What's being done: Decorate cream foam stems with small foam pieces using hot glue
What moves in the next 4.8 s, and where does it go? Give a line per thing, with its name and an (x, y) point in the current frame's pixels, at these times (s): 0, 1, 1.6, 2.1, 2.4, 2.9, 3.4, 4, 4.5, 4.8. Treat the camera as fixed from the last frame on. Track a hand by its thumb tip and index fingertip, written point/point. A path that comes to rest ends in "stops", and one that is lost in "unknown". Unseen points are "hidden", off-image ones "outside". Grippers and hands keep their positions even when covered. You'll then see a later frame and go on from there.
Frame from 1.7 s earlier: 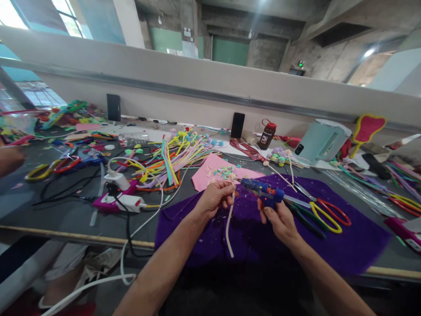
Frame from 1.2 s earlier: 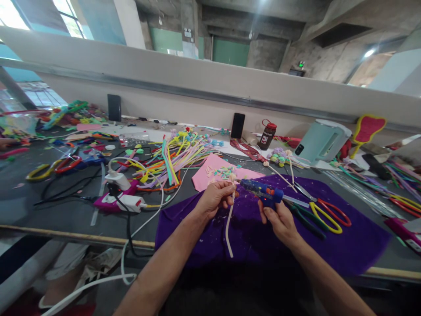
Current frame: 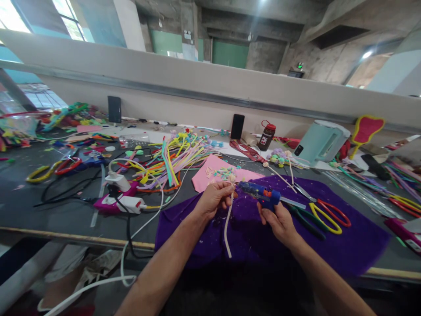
cream foam stem with flower head: (228, 218) (210, 201) (205, 198) (202, 197) (202, 198) (218, 214) (227, 218) (224, 220) (221, 221) (219, 222)
blue hot glue gun: (261, 193) (246, 189) (241, 193) stops
left hand: (235, 187)/(235, 194) (210, 172)/(210, 174) (205, 171)/(205, 172) (203, 171)/(203, 172) (202, 171)/(203, 171) (226, 181)/(227, 188) (236, 188)/(234, 195) (237, 192)/(236, 196) (236, 192)/(233, 198) (236, 192)/(232, 197)
right hand: (264, 211)/(259, 208) (256, 201)/(251, 182) (232, 186)/(226, 186) (211, 185)/(211, 182) (212, 175)/(212, 176) (233, 182)/(231, 176) (238, 188)/(237, 187) (240, 189)/(239, 191) (239, 189)/(237, 188) (242, 190)/(240, 192)

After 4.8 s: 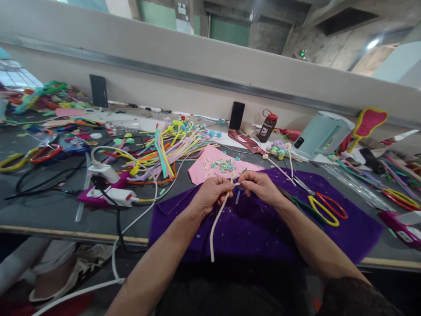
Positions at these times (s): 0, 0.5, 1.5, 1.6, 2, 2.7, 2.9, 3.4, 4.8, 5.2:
cream foam stem with flower head: (217, 217) (215, 217) (208, 218) (207, 218) (207, 217) (207, 216) (207, 216) (215, 219) (226, 224) (223, 220)
left hand: (236, 186)/(231, 191) (235, 185)/(235, 190) (239, 196)/(239, 202) (239, 197)/(239, 202) (239, 197)/(240, 202) (239, 197)/(240, 202) (239, 197)/(240, 202) (237, 189)/(239, 195) (242, 203)/(245, 209) (236, 193)/(239, 199)
right hand: (242, 184)/(240, 185) (248, 181)/(246, 179) (246, 186)/(246, 189) (245, 187)/(245, 190) (244, 187)/(244, 190) (245, 189)/(245, 194) (245, 189)/(243, 193) (257, 171)/(251, 172) (209, 174)/(205, 174) (206, 169)/(205, 170)

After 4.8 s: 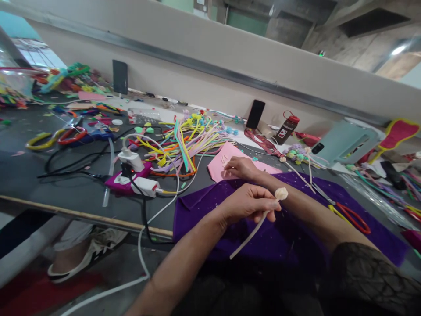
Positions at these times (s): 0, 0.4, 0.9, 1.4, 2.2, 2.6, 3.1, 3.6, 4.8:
cream foam stem with flower head: (259, 225) (256, 220) (258, 215) (261, 214) (262, 213) (263, 213) (262, 212) (261, 212) (257, 215)
small cream foam piece: hidden hidden (269, 175) (267, 184) (266, 183) (266, 184) (268, 185) (273, 177) (266, 186)
left hand: (278, 205)/(279, 212) (273, 194)/(273, 201) (262, 178)/(261, 183) (268, 183)/(265, 189) (265, 180)/(262, 191) (270, 184)/(264, 191) (268, 182)/(263, 191) (267, 182)/(262, 190) (269, 186)/(262, 194)
right hand: (229, 171)/(225, 171) (227, 165)/(226, 166) (274, 179)/(273, 179) (273, 187)/(271, 189) (270, 191)/(265, 184) (271, 187)/(268, 188) (271, 188)/(269, 189) (276, 182)/(272, 179) (270, 187)/(268, 191)

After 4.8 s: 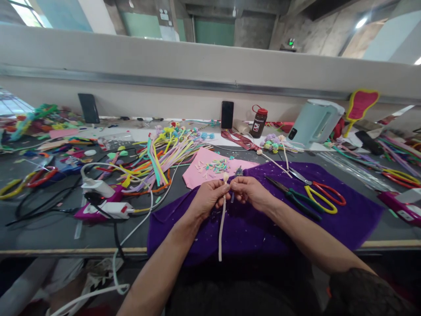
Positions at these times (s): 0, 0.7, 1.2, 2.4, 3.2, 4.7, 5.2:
blue hot glue gun: (237, 177) (237, 177) (237, 177) (237, 177) (240, 180) (257, 193) (257, 193)
right hand: (232, 186)/(233, 190) (234, 185)/(234, 188) (234, 185)/(233, 189) (254, 169)/(249, 173) (248, 185)/(247, 180) (260, 207)/(254, 213) (260, 207)/(258, 222)

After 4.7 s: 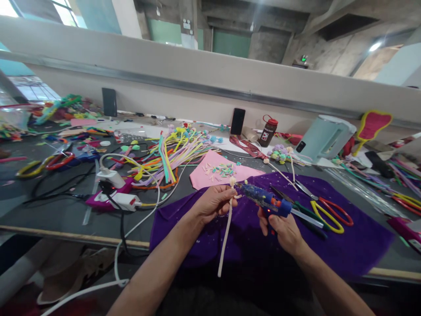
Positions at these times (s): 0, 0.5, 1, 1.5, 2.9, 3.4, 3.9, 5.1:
cream foam stem with flower head: (228, 227) (227, 228) (227, 227) (227, 227) (224, 232) (222, 232) (217, 231) (215, 233)
blue hot glue gun: (268, 201) (267, 201) (267, 202) (265, 203) (246, 204) stops
left hand: (237, 191)/(235, 199) (237, 191)/(235, 199) (237, 191)/(235, 198) (237, 191)/(235, 198) (239, 194)/(237, 203) (241, 196)/(244, 205) (243, 201)/(244, 209) (245, 206)/(246, 214)
right hand: (268, 215)/(260, 221) (267, 215)/(263, 231) (267, 217)/(262, 231) (266, 218)/(264, 234) (244, 206)/(239, 203) (251, 193)/(251, 194) (255, 194)/(254, 195) (252, 200)/(249, 204)

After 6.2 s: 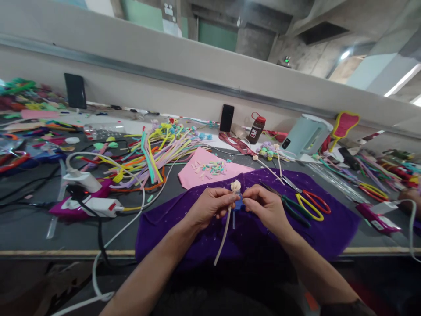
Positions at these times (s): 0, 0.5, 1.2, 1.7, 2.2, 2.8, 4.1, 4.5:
right hand: (245, 201)/(245, 200) (251, 192)/(248, 189) (248, 197)/(241, 195) (247, 198)/(243, 195) (251, 197)/(250, 197) (242, 191)/(241, 193) (238, 190)/(236, 190) (237, 189)/(236, 191)

